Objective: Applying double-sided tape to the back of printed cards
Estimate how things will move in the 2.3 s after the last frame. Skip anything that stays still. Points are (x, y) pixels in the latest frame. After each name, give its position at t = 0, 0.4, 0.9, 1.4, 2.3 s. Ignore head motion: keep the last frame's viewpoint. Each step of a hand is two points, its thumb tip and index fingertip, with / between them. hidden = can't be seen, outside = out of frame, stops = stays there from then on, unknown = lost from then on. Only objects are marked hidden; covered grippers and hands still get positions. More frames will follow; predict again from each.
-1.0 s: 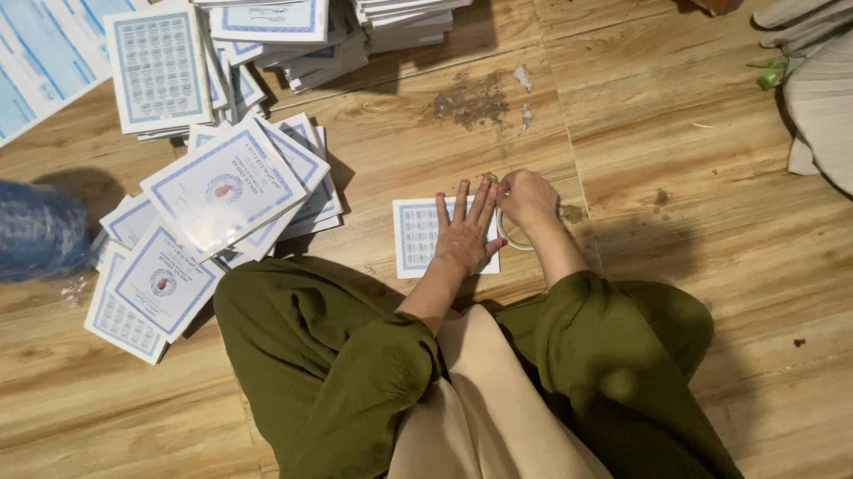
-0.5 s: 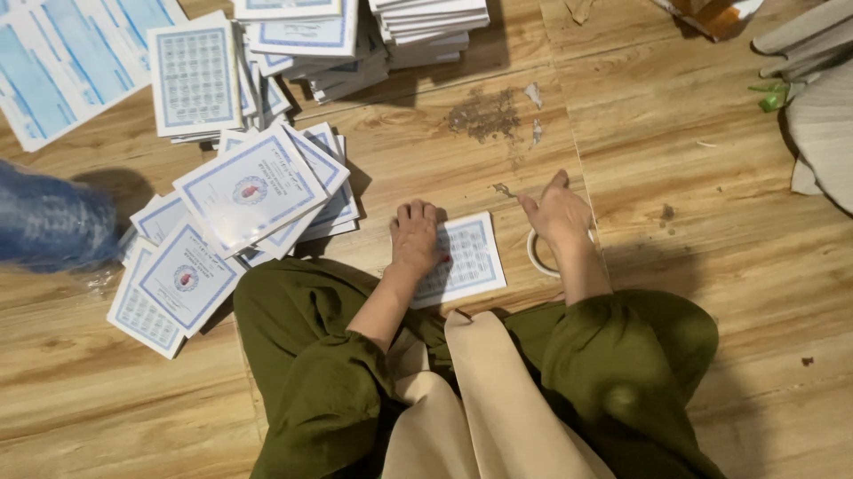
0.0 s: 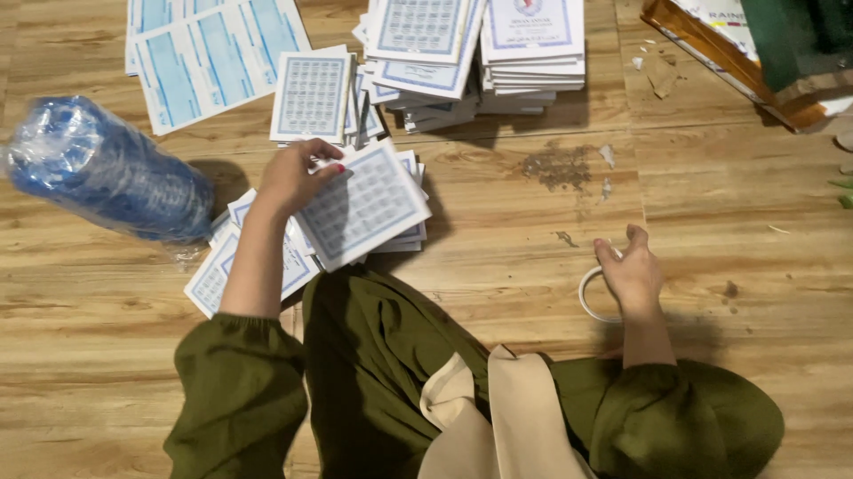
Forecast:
roll of double-sided tape: (606, 293) (604, 294) (589, 273) (612, 285) (506, 272)
white printed card with blue border: (311, 96) (311, 91) (229, 57) (526, 264) (526, 268)
left hand: (339, 170)/(336, 160) (350, 134)/(291, 103) (166, 53)/(172, 60) (493, 242)/(488, 211) (465, 259)/(468, 251)
right hand: (598, 242)/(631, 232) (593, 247)/(616, 240) (588, 249)/(592, 248) (612, 248)/(604, 253) (483, 249)/(485, 247)

